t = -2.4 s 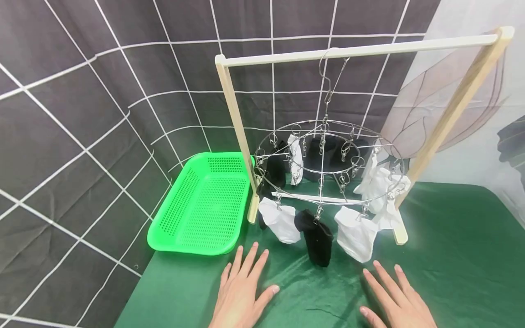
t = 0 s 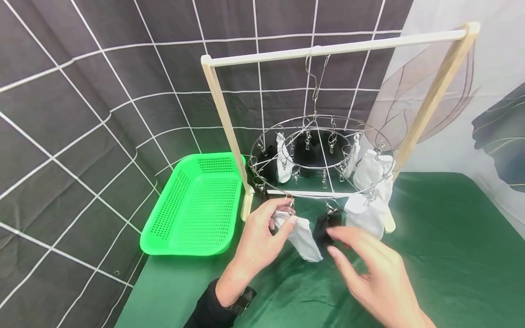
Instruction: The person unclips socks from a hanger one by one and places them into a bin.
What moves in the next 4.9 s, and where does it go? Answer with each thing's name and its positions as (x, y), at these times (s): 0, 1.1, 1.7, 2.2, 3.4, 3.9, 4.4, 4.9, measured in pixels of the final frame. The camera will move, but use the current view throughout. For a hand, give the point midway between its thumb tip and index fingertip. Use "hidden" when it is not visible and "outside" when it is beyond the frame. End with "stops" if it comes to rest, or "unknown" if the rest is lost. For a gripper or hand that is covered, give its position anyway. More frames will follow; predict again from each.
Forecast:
white sock: (300, 236) (292, 231) (273, 228) (226, 208) (203, 226) stops
left hand: (297, 211) (292, 217) (265, 213) (205, 195) (248, 182) (286, 192) (279, 190) (271, 188)
right hand: (334, 244) (289, 207) (286, 206) (284, 208) (282, 208) (283, 212) (320, 211) (343, 196)

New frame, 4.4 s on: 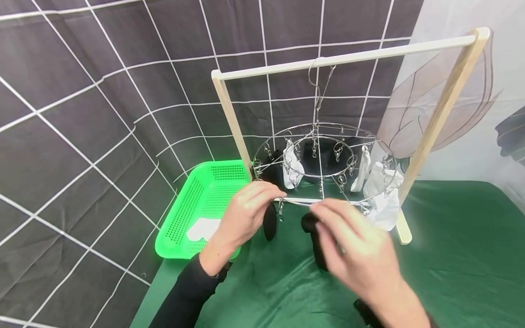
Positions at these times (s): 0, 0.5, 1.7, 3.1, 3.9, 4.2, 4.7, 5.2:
black sock: (316, 239) (316, 239) (312, 240) (305, 249) (295, 256) (264, 240) (215, 217) (208, 228)
left hand: (283, 196) (276, 194) (307, 222) (308, 232) (297, 240) (263, 221) (200, 208) (181, 203)
right hand: (319, 217) (345, 203) (341, 204) (307, 218) (304, 218) stops

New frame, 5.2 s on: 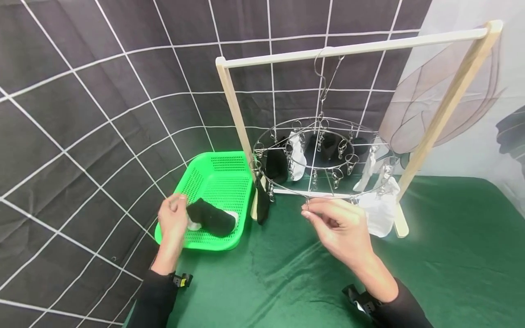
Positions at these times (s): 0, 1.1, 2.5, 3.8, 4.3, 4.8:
white sock: (354, 239) (354, 239) (354, 239) (313, 237) (313, 242) (320, 246)
left hand: (182, 194) (295, 192) (274, 183) (311, 226) (309, 228) (318, 232)
right hand: (309, 213) (303, 216) (357, 199) (344, 203) (344, 209) (317, 218)

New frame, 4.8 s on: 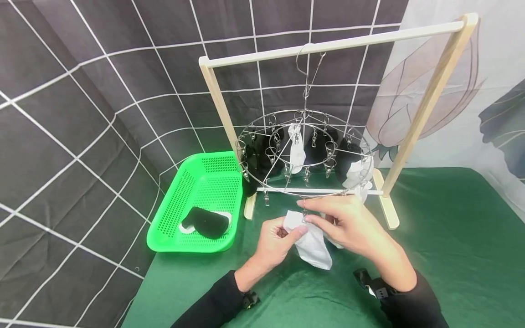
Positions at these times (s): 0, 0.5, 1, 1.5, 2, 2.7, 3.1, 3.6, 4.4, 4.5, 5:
white sock: (311, 242) (313, 246) (302, 248) (223, 206) (205, 215) (209, 214) (216, 212) stops
left hand: (309, 228) (310, 231) (301, 236) (215, 200) (187, 203) (244, 183) (297, 192) (289, 191) (273, 186) (271, 185) (281, 232)
right hand: (306, 214) (300, 214) (303, 211) (303, 213) (302, 213) (299, 213) (299, 213) (303, 214) (347, 191) (346, 191) (337, 194)

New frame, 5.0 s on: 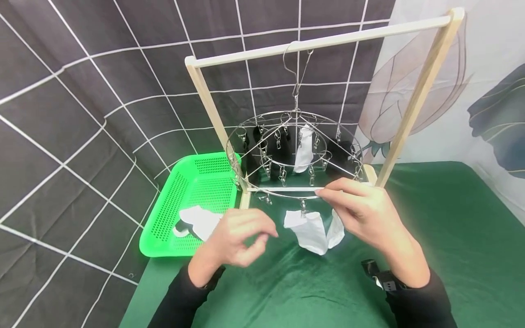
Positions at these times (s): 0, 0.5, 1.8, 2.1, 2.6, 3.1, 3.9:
white sock: (308, 231) (296, 230) (304, 243) (308, 246) (311, 249) (280, 239) (202, 215)
left hand: (273, 235) (295, 222) (301, 223) (304, 224) (306, 228) (275, 220) (186, 198)
right hand: (329, 195) (321, 198) (305, 214) (300, 214) stops

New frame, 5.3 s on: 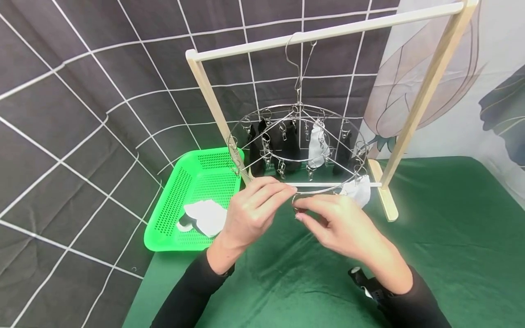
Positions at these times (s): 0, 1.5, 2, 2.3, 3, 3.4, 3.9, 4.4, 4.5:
white sock: (319, 220) (319, 220) (306, 219) (311, 222) (305, 238) (303, 239) (305, 244) stops
left hand: (292, 191) (281, 218) (305, 219) (308, 225) (302, 222) (302, 223) (304, 225) stops
right hand: (299, 214) (343, 185) (336, 189) (329, 191) (325, 190) (320, 207) (297, 212) stops

